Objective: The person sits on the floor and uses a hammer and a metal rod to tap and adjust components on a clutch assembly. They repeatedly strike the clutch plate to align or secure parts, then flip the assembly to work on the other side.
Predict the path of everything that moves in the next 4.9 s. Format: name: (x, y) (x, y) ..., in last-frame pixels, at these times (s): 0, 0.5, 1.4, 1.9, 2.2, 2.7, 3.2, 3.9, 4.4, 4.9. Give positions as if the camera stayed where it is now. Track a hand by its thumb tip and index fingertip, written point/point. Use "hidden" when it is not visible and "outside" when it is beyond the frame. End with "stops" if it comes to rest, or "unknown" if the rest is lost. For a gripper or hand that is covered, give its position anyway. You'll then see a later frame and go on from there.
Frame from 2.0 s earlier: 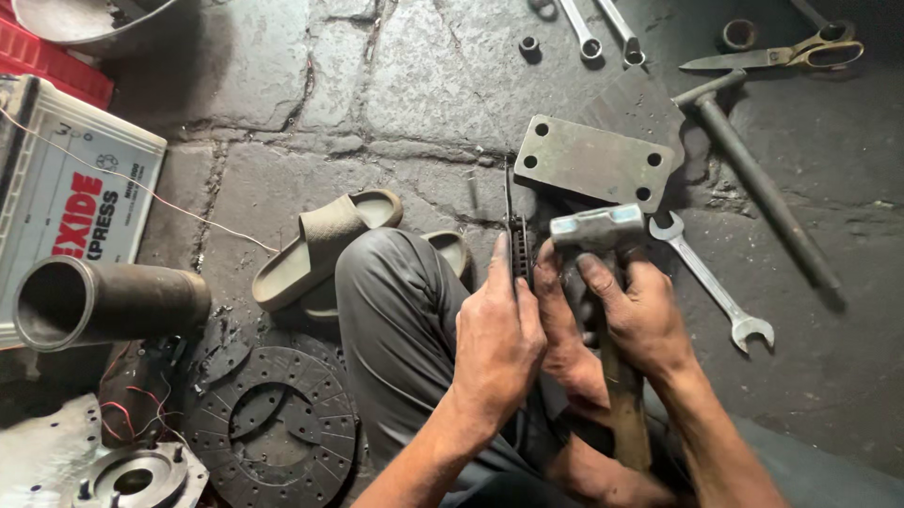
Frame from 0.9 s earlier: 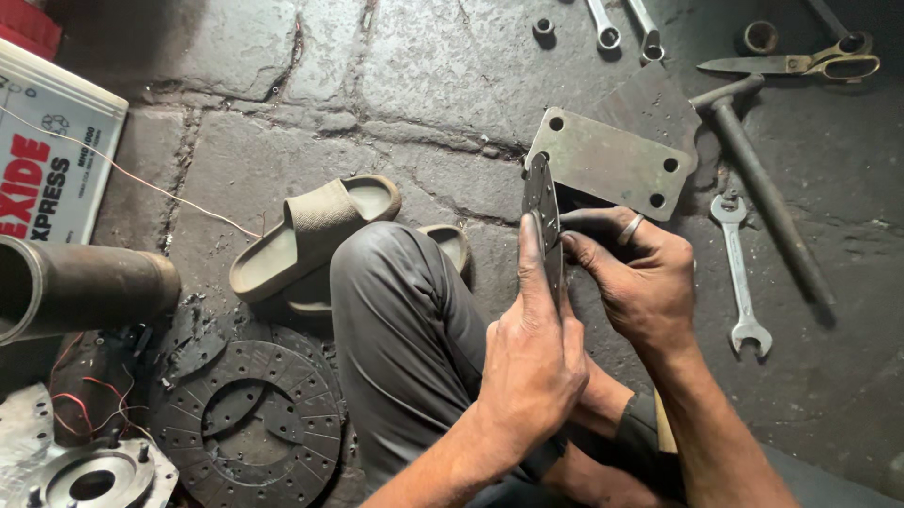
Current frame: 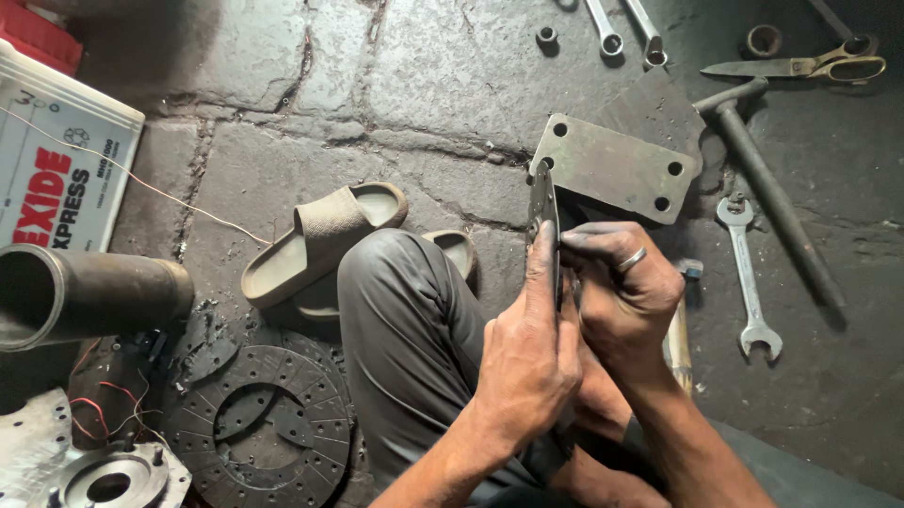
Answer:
clutch disc with springs: (547, 251) (543, 253) (558, 259) (572, 276) (570, 276) (571, 273) (571, 277) (564, 316) (658, 295) (653, 285)
left hand: (565, 313)/(532, 218) (551, 314)/(524, 221) (561, 325)/(541, 230) (567, 330)/(555, 235) (561, 325)/(545, 233) (565, 326)/(550, 230) (562, 321)/(533, 219) (455, 269)/(457, 200) (578, 211)/(567, 201) (592, 206)/(572, 201)
right hand: (577, 248)/(571, 240) (552, 238)/(546, 226) (575, 247)/(573, 240) (576, 235)/(588, 260) (593, 242)/(594, 239) (581, 231)/(580, 235) (652, 257)/(644, 239) (686, 287)/(655, 272) (769, 322)/(763, 316) (756, 322)/(748, 312)

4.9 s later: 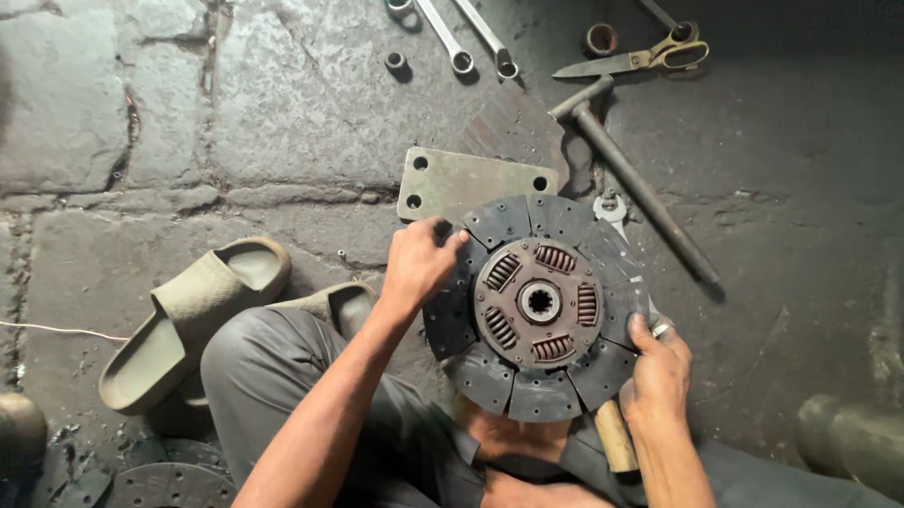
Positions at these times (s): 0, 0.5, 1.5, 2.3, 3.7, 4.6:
clutch disc with springs: (535, 306) (539, 308) (541, 327) (538, 314) (538, 314) (532, 309)
wooden-handled hammer: (610, 423) (610, 423) (610, 423) (711, 318) (699, 319) (720, 349)
small metal punch rod: hidden hidden hidden hidden (354, 184) (495, 156)
left hand: (464, 236)/(446, 231) (459, 232)/(451, 242) (488, 236)/(477, 251) (345, 223)/(345, 213) (362, 195)/(350, 192) (501, 165)/(500, 128)
right hand: (637, 319)/(631, 308) (675, 334)/(608, 335) (641, 298)/(637, 297) (703, 290)/(727, 289) (672, 317)/(713, 306) (621, 270)/(622, 267)

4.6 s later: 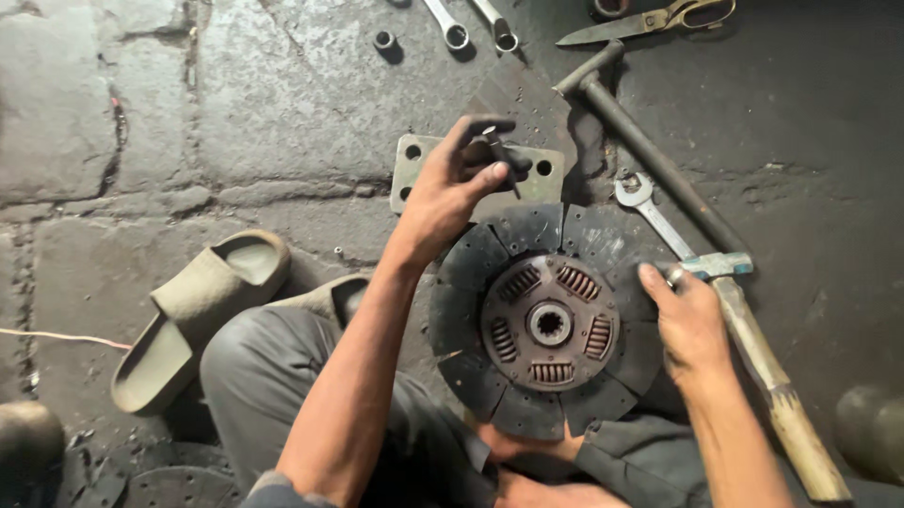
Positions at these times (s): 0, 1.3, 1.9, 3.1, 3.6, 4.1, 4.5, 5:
wooden-handled hammer: (763, 360) (763, 360) (760, 364) (788, 353) (641, 282) (624, 314) (696, 394) (657, 357)
small metal punch rod: (501, 158) (556, 201) (568, 206) (566, 195) (569, 201) stops
left hand: (509, 168)/(507, 124) (550, 205)/(564, 176) (552, 221)/(566, 192) (544, 213)/(555, 187) (546, 217)/(558, 192) (546, 219)/(557, 194) (480, 235)/(482, 203) (477, 241)/(465, 244)
right hand: (649, 274)/(650, 269) (655, 269)/(649, 271) (717, 317)/(754, 316) (736, 336)/(652, 320) (642, 295)/(615, 297) (640, 272)/(614, 313) (715, 338)/(661, 368) (672, 322)/(637, 334)

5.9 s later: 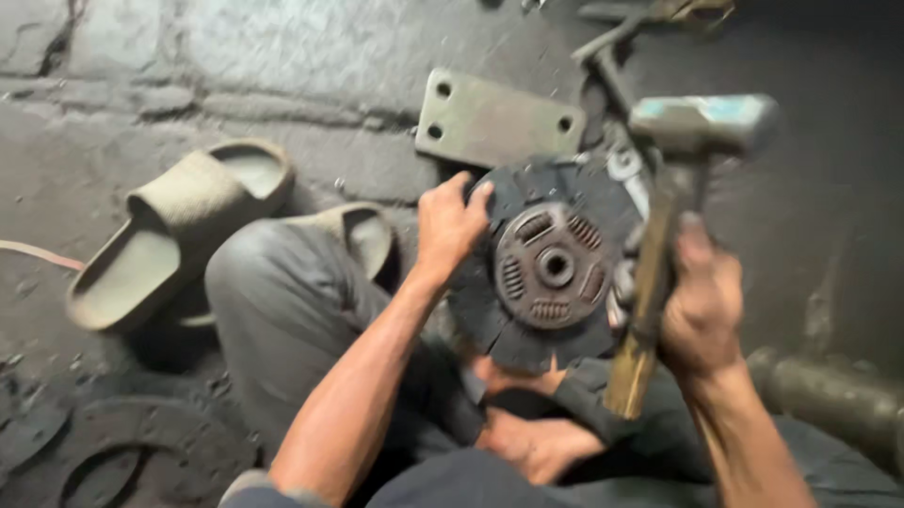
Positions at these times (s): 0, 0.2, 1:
wooden-handled hammer: (661, 247) (658, 273) (653, 269)
right hand: (688, 221)/(628, 247) (680, 257)/(638, 271) (671, 232)/(630, 266)

